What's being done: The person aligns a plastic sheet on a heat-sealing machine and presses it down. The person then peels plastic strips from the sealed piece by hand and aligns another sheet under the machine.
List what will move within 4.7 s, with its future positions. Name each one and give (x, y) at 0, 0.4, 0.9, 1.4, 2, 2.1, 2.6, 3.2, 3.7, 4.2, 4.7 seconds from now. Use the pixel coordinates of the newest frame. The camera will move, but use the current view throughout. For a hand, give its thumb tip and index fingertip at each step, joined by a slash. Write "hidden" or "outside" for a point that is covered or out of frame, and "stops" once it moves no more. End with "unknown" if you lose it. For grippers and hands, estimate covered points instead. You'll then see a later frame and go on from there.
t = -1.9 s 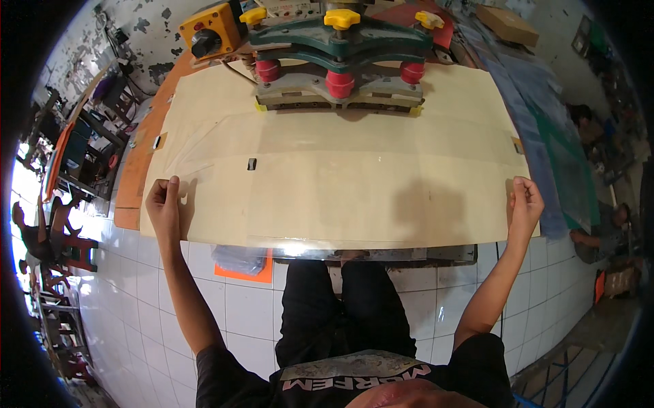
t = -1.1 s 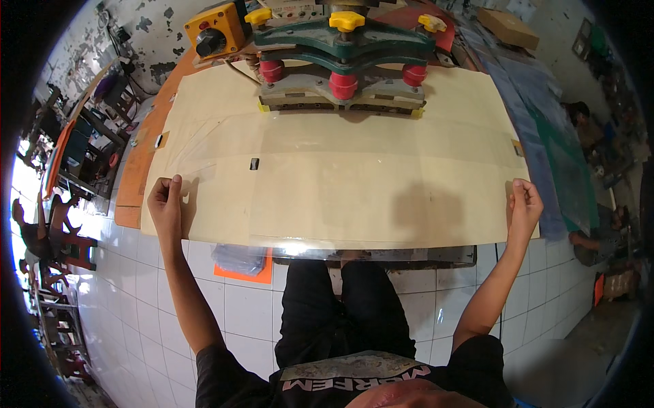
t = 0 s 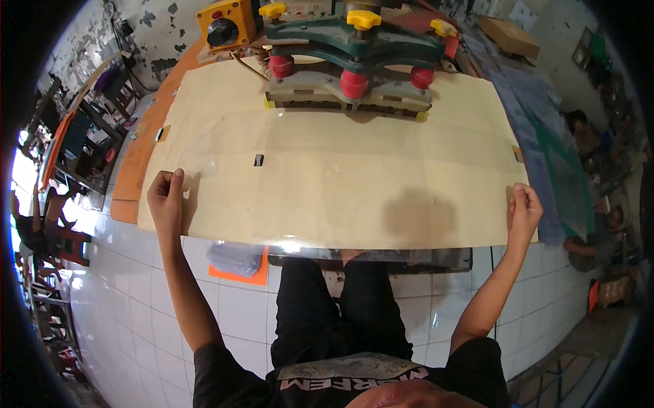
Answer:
clear plastic sheet: (347, 184) (340, 185) (331, 182) (328, 184) (318, 202) (324, 201) (327, 207) (321, 214) (336, 205) (362, 182) (347, 181)
left hand: (178, 170)/(180, 187) (182, 174)/(183, 189) (185, 174)/(185, 189) (186, 175)/(186, 190) (187, 177)/(186, 191) (189, 174)/(189, 188) (190, 174)/(189, 188) (191, 175)/(191, 188) (229, 178)/(217, 170) (327, 131)/(325, 123) (308, 148)/(308, 139)
right hand: (519, 184)/(515, 186) (501, 167)/(515, 156) (492, 156)/(515, 151) (502, 161)/(504, 158) (590, 240)/(589, 232) (562, 187)/(567, 178) (408, 164)/(415, 133) (403, 158)/(415, 152) (447, 131)/(448, 127) (451, 136)/(453, 134) (458, 138)/(459, 139)

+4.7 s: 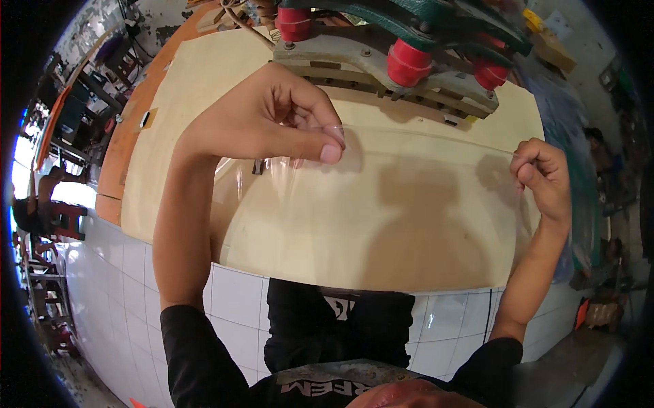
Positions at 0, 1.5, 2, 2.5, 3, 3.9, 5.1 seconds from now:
clear plastic sheet: (378, 209) (367, 212) (370, 209) (391, 204) (399, 207) (402, 208) (395, 198)
left hand: (330, 161)/(329, 144) (312, 150)/(325, 141) (320, 139)/(317, 138) (321, 135)/(316, 128) (294, 126)/(293, 127) (244, 96)/(236, 100) (219, 68)/(208, 76)
right hand: (521, 172)/(516, 168) (539, 169)/(530, 167) (534, 170)/(525, 169) (528, 168)/(518, 164) (524, 173)/(516, 170) (524, 181)/(513, 175) (523, 164)/(512, 161)

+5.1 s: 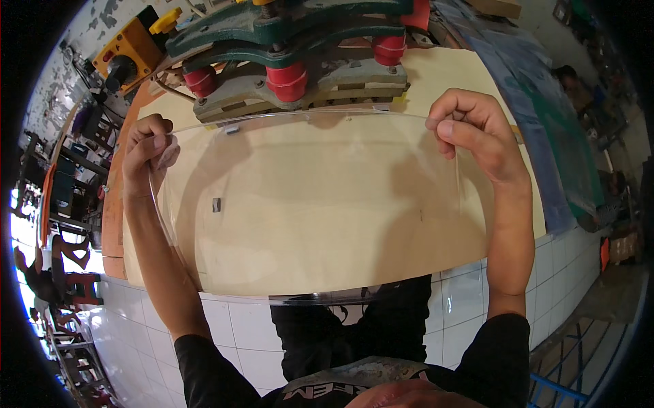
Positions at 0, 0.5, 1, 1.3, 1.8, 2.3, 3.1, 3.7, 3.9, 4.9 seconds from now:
clear plastic sheet: (312, 204) (314, 204) (313, 205) (312, 207) (311, 206) (311, 206) (310, 207) (308, 208) (308, 208) (304, 216)
left hand: (158, 138)/(153, 146) (161, 134)/(155, 144) (164, 134)/(158, 146) (162, 138)/(157, 147) (161, 139)/(159, 148) (161, 140)/(159, 149) (162, 140)/(159, 148) (162, 141)/(160, 150) (164, 143)/(162, 152) (170, 149)/(169, 156)
right hand: (443, 127)/(433, 128) (443, 119)/(431, 123) (437, 111)/(434, 124) (428, 120)/(429, 125) (423, 118)/(421, 126) (420, 118)/(420, 129) (420, 120)/(424, 133) (410, 129)/(407, 118) (404, 136)/(397, 114) (424, 154)/(380, 134)

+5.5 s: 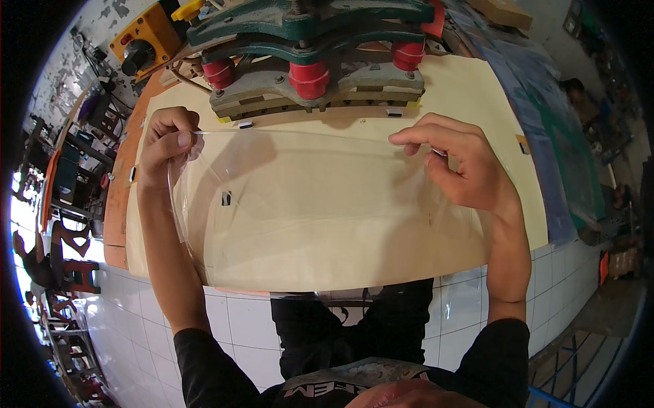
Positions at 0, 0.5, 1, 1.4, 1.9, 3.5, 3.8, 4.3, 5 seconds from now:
clear plastic sheet: (321, 214) (321, 214) (314, 211) (313, 210) (315, 210) (335, 273) (339, 274) (343, 271) (338, 331)
left hand: (183, 138)/(182, 145) (182, 138)/(182, 144) (185, 135)/(183, 143) (186, 136)/(182, 145) (190, 136)/(186, 146) (253, 283)/(264, 249) (250, 285)/(264, 251) (260, 282)/(249, 220) (198, 269)/(195, 308)
right hand: (441, 161)/(402, 142) (437, 156)/(406, 142) (436, 158)/(409, 140) (419, 149)/(415, 140) (422, 146)/(418, 140) (407, 263)/(391, 218) (406, 277)/(388, 227) (423, 241)/(414, 181) (475, 323)/(473, 288)

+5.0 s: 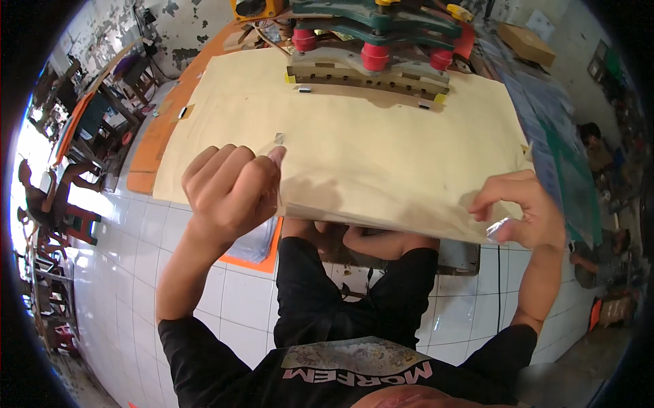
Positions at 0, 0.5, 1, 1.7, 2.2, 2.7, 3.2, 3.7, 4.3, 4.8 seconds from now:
clear plastic sheet: (378, 212) (388, 215) (440, 236) (498, 304) (443, 240) (431, 194) (400, 157) (388, 144) (377, 155) (338, 187)
left hand: (272, 148)/(259, 174) (338, 170)/(296, 192) (365, 184)/(356, 149) (404, 277)/(416, 258) (435, 179)/(429, 126) (324, 143)/(323, 142) (251, 90)/(248, 92) (215, 80)/(218, 72) (234, 81)/(234, 72) (265, 112)/(266, 105)
right hand: (483, 244)/(479, 211) (397, 158)/(379, 191) (554, 176)/(530, 150) (538, 247)/(540, 237) (458, 111)/(469, 105) (556, 90)/(563, 99) (571, 148)/(576, 133) (576, 136)/(580, 141) (569, 146)/(575, 151) (424, 258)/(439, 147)

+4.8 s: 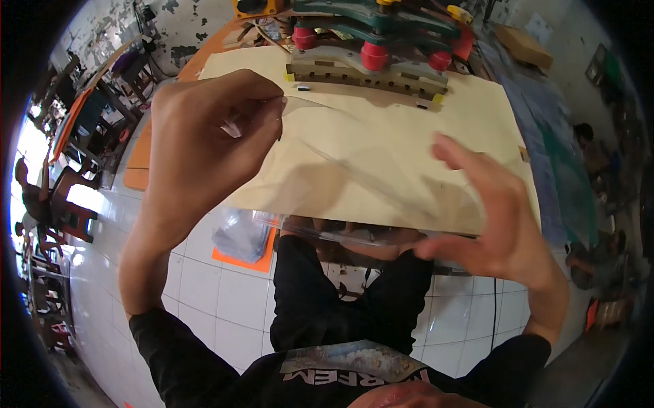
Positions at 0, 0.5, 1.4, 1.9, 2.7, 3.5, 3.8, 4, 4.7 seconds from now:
clear plastic sheet: (342, 184) (323, 179) (354, 211) (356, 211) (363, 191) (360, 186) (366, 177) (370, 178) (367, 196)
left hand: (272, 107)/(273, 100) (359, 269)/(352, 231) (327, 238)/(343, 170) (332, 233)/(351, 170) (363, 240)/(357, 200) (289, 133)/(289, 127) (255, 118)/(249, 109) (246, 118)/(243, 109) (227, 154)/(227, 138)
right hand: (426, 255)/(442, 147) (400, 162)/(395, 153) (378, 260)/(354, 243) (372, 262)/(362, 243) (405, 164)/(402, 156) (450, 185)/(452, 179) (488, 176)/(491, 173) (514, 164)/(518, 164) (522, 172)/(524, 177)

